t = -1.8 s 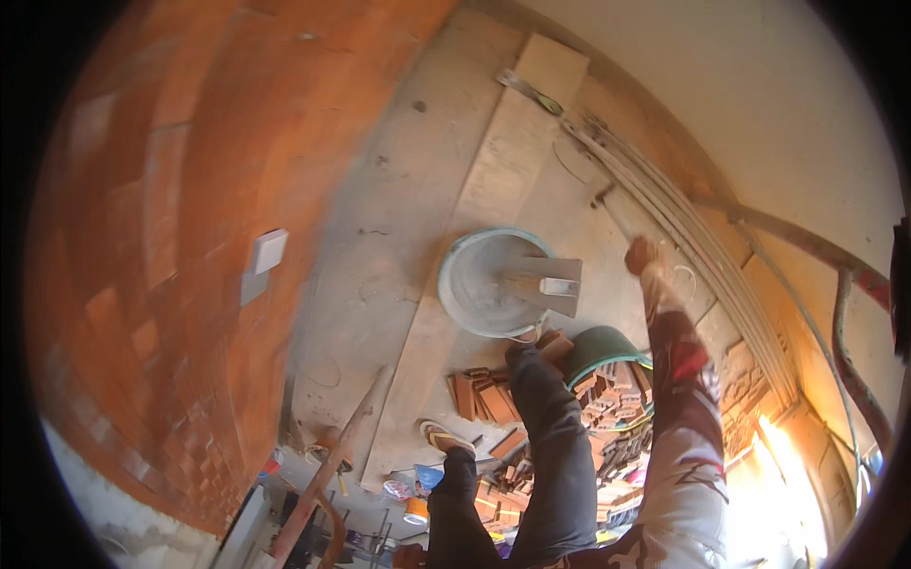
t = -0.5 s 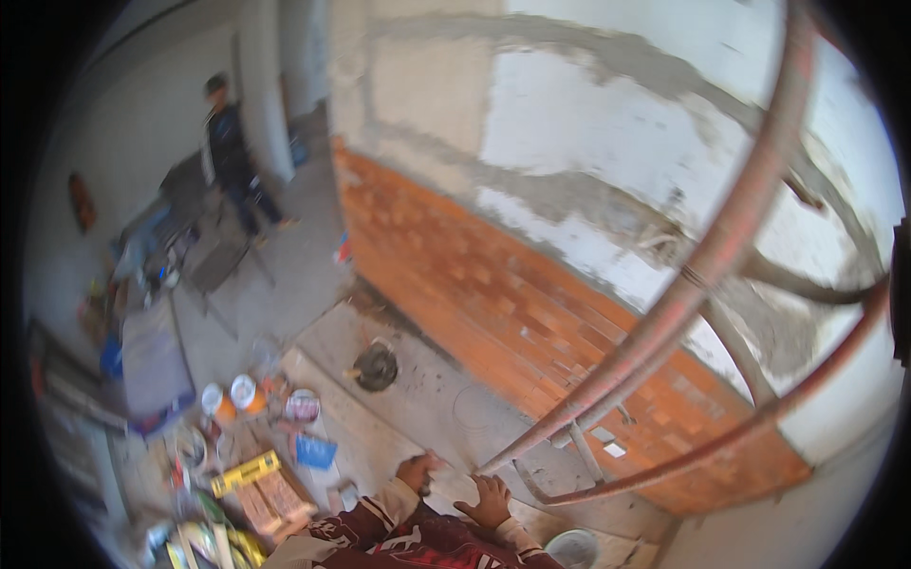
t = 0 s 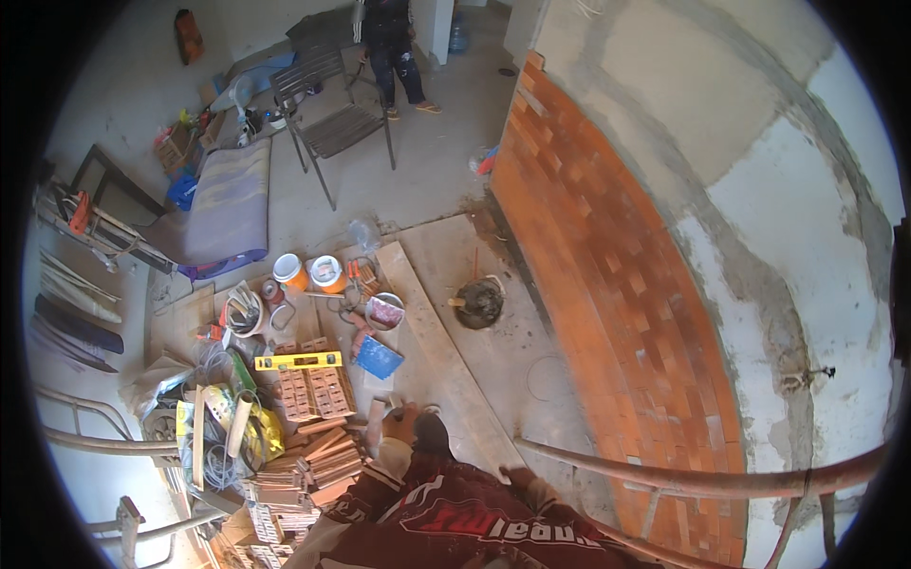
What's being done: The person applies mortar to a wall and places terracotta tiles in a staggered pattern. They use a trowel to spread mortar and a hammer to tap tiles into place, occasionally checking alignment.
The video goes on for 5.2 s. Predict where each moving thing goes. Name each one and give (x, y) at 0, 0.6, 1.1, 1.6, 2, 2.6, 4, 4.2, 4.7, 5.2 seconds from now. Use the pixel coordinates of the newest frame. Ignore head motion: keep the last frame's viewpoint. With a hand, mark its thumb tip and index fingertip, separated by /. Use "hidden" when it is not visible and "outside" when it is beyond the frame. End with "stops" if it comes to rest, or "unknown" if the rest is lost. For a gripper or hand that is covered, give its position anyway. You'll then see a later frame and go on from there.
hammer with white handle: hidden (421, 278) (474, 153) (508, 112) (515, 92) (511, 76) (511, 71) (506, 69) stops
left hand: (413, 406)/(411, 410) (440, 301)/(421, 271) (378, 164)/(376, 167) (433, 113)/(432, 117) (483, 74)/(487, 75) (528, 67)/(533, 64) (530, 70)/(541, 66) stops
right hand: (497, 486)/(502, 475) (410, 303)/(416, 270) (474, 160)/(475, 145) (497, 119)/(511, 119) (497, 95)/(513, 99) (493, 73)/(505, 80) (491, 66)/(494, 71) stops

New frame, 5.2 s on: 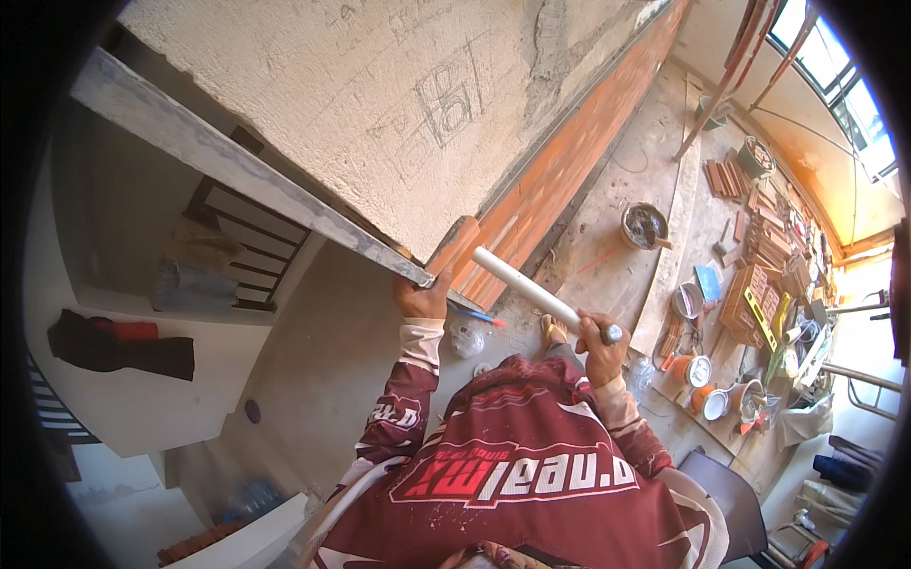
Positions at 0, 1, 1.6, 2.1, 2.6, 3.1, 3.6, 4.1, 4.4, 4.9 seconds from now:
hammer with white handle: (541, 296) (538, 293) (564, 251) (539, 259) (545, 292) (532, 288) (536, 288) (535, 288) (539, 290) (541, 264)
right hand: (585, 320)/(578, 315) (582, 314)/(573, 311) (598, 279)/(589, 275) (572, 289)/(564, 284) (588, 316)/(581, 311) (574, 314)/(567, 308) (574, 313)/(567, 307) (574, 311)/(566, 306) (577, 311)/(569, 307) (580, 290)/(573, 286)

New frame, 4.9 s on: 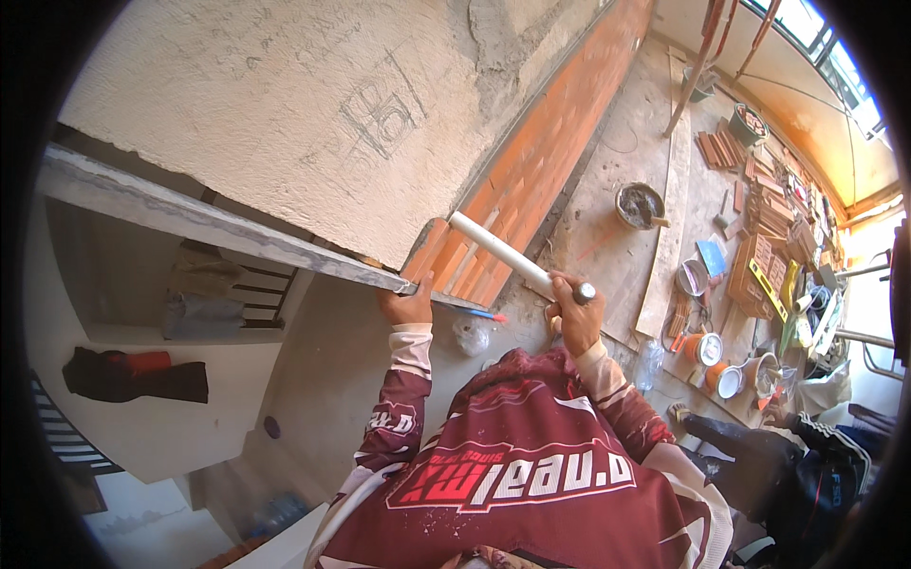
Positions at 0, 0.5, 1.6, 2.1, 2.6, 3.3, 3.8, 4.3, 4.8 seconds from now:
hammer with white handle: (517, 259) (518, 259) (606, 297) (635, 375) (673, 350) (698, 329) (685, 407) (708, 231) (705, 24)
left hand: (429, 276)/(399, 270) (431, 277)/(398, 270) (432, 303)/(408, 293) (454, 376)/(449, 372) (488, 328)/(483, 328) (544, 318)/(540, 317) (547, 262)/(543, 262) (563, 267)/(557, 267) (569, 315)/(563, 318)
right hand: (558, 281)/(552, 278) (558, 280)/(553, 276) (610, 308)/(606, 308) (625, 378)/(626, 376) (656, 351)/(654, 348) (681, 336)/(679, 336) (666, 402)/(660, 412) (705, 254)/(704, 258) (736, 42)/(727, 43)

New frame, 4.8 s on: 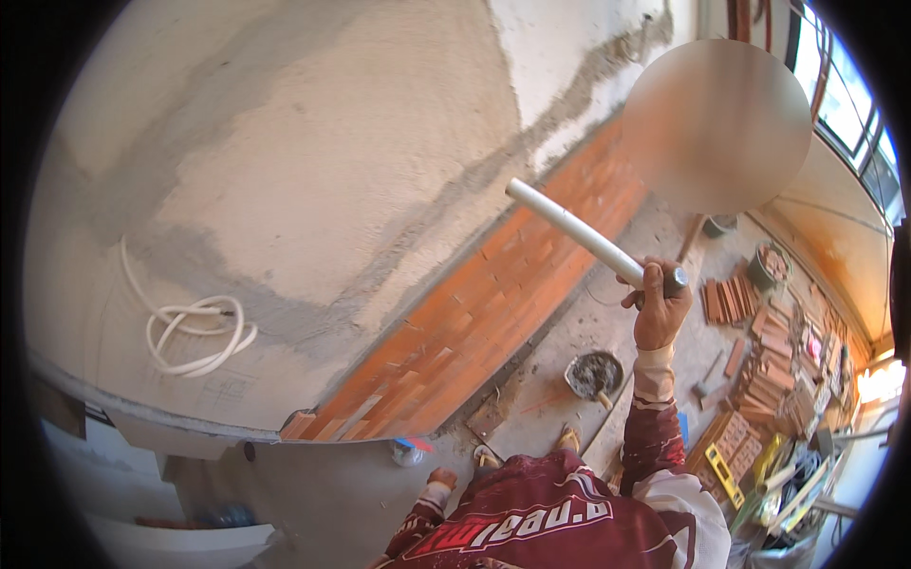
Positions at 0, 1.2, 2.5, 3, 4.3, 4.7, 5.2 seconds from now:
hammer with white handle: (595, 242) (604, 493) (622, 397) stops
left hand: (455, 475)/(452, 475) (437, 479)/(437, 479) (470, 499)/(465, 498) (470, 500)/(466, 499) (470, 504)/(466, 504) (481, 499)/(478, 498) (565, 384)/(554, 385)
right hand: (653, 262)/(643, 260) (599, 492)/(595, 502) (606, 404)/(607, 409) (612, 401)/(613, 400) (601, 397)/(602, 409) (609, 402)/(613, 398) (612, 403)/(617, 395)

